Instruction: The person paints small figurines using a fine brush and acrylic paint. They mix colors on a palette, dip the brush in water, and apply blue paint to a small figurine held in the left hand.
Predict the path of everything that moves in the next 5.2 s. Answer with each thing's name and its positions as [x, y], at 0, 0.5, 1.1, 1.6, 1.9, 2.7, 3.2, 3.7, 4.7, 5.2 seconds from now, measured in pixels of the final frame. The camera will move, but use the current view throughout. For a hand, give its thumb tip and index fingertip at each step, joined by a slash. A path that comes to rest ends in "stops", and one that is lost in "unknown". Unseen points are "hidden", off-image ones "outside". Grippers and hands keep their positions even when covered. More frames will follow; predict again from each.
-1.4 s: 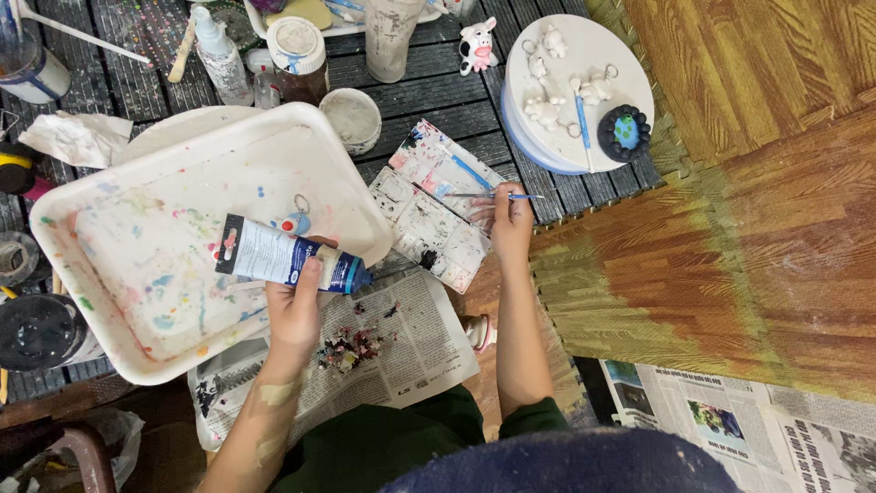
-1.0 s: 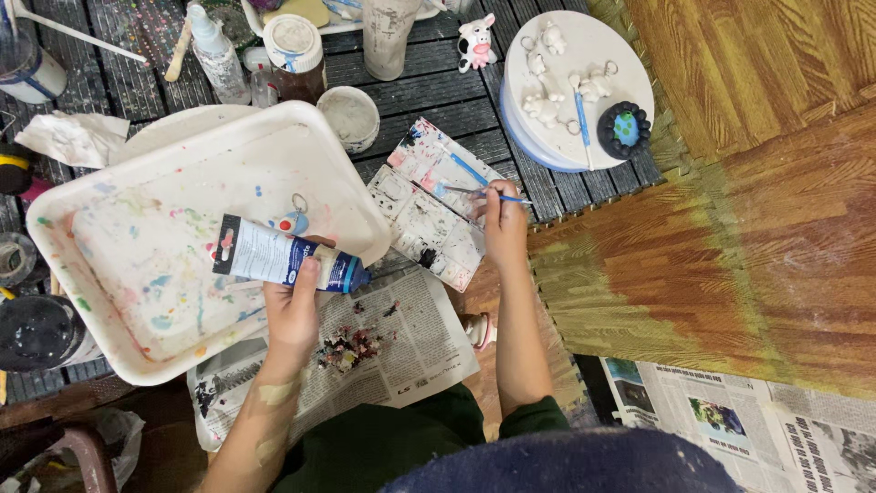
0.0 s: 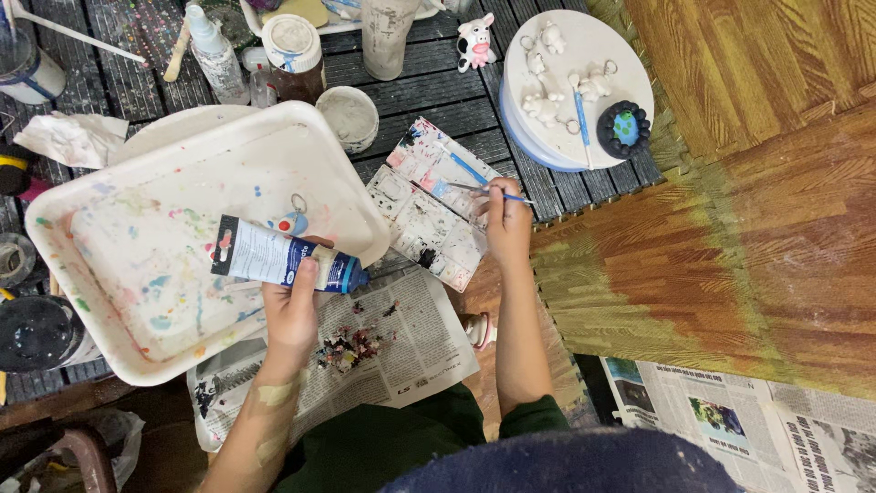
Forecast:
blue acrylic paint tube: [285, 257] [285, 257] [284, 258] [285, 259] [283, 259] [229, 277] [170, 296] stops
fine blue-handled paintbrush: [491, 193] [489, 195] [489, 182] [487, 174] [489, 181] [487, 202] [491, 195] [487, 200] [486, 194] [486, 193]
left hand: [309, 261]/[315, 242] [309, 261]/[320, 245] [310, 260]/[317, 244] [311, 260]/[319, 244] [309, 261]/[318, 245] [238, 278]/[235, 250] [176, 291]/[181, 266] stops
right hand: [494, 188]/[488, 189] [491, 190]/[484, 190] [486, 173]/[481, 179] [489, 163]/[479, 171] [490, 172]/[485, 177] [481, 199]/[485, 203] [483, 191]/[487, 200] [484, 197]/[486, 202] [480, 191]/[478, 194] [483, 188]/[480, 189]

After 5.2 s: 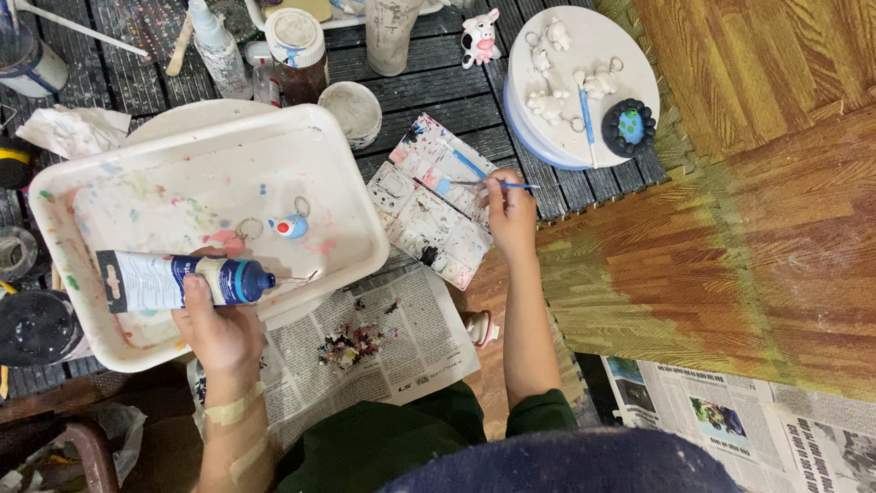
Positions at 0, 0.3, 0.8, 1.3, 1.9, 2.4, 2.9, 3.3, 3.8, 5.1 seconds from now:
blue acrylic paint tube: [183, 281] [183, 282] [184, 282] [183, 281] [184, 281] [181, 281] [182, 281] [181, 282] [184, 280] [208, 273]
left hand: [193, 278]/[197, 253] [192, 277]/[200, 255] [193, 280]/[197, 255] [193, 279]/[200, 255] [191, 278]/[200, 255] [191, 278]/[197, 254] [192, 278]/[198, 254] [191, 277]/[197, 255] [192, 275]/[192, 254] [232, 268]/[232, 242]
right hand: [493, 180]/[490, 180] [491, 180]/[488, 182] [492, 180]/[489, 182] [492, 180]/[486, 182] [486, 178]/[482, 181] [486, 179]/[480, 181] [486, 179]/[479, 183] [493, 171]/[490, 175] [489, 170]/[486, 176] [485, 163]/[483, 173]

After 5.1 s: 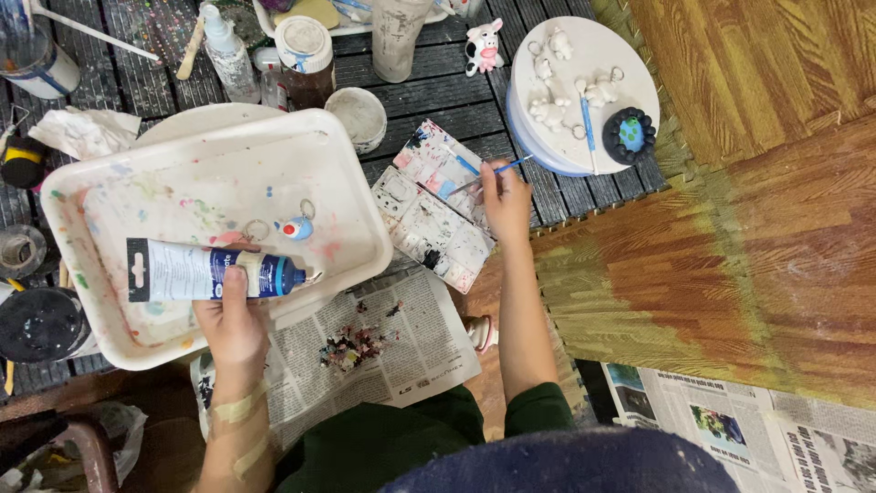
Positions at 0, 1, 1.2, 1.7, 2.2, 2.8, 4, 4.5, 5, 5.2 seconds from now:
blue acrylic paint tube: [212, 273] [217, 271] [221, 268] [231, 262] [231, 262] [299, 242] [509, 224] [504, 232] [498, 241] [495, 244]
fine blue-handled paintbrush: [493, 171] [503, 191] [502, 188] [497, 167] [501, 163] [524, 201] [580, 235] [585, 233] [569, 248] [568, 241]
left hand: [237, 268]/[236, 243] [242, 269]/[236, 240] [241, 267]/[239, 239] [251, 261]/[244, 232] [256, 262]/[246, 234] [331, 248]/[342, 239] [447, 254]/[450, 235] [452, 260]/[442, 236] [448, 262]/[442, 227] [451, 268]/[454, 233]
right hand: [486, 166]/[485, 176] [496, 194]/[498, 186] [495, 191]/[498, 185] [494, 167]/[499, 162] [493, 165]/[500, 160] [539, 189]/[526, 196] [552, 209]/[573, 226] [543, 224]/[562, 243] [538, 231]/[556, 251] [532, 235]/[551, 254]

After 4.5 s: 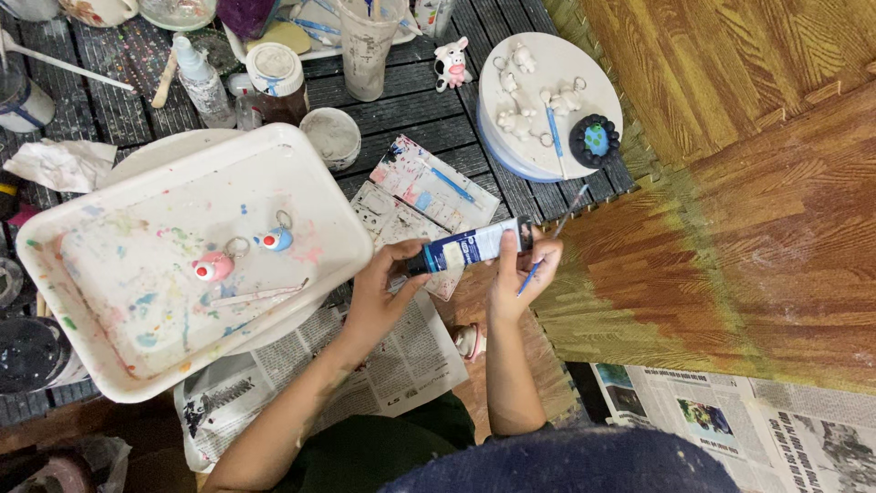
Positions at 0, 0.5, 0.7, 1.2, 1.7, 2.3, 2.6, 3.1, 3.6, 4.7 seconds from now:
blue acrylic paint tube: [472, 246] [468, 256] [466, 258] [463, 266] [453, 269] [456, 251] [482, 157] [426, 108] [422, 119] [422, 119]
fine blue-handled paintbrush: [550, 244] [538, 259] [537, 253] [531, 255] [517, 252] [536, 247] [568, 163] [502, 99] [501, 244] [384, 294]
blue figurine keychain: [275, 240] [275, 240] [275, 240] [275, 240] [275, 240] [275, 240] [275, 240] [282, 240] [279, 265] [277, 294]
left hand: [425, 275]/[414, 253] [422, 277]/[415, 244] [425, 283]/[427, 249] [416, 301]/[412, 262] [420, 317]/[428, 293] [418, 288]/[405, 250] [408, 319]/[406, 276] [293, 261]/[278, 221] [299, 280]/[289, 256] [275, 303]/[288, 269]
right hand: [511, 237]/[530, 255] [508, 244]/[525, 263] [503, 248]/[522, 265] [506, 249]/[526, 258] [490, 254]/[514, 248] [500, 229]/[527, 239] [530, 154]/[547, 175] [464, 108]/[479, 104] [515, 241]/[493, 227] [368, 295]/[371, 292]

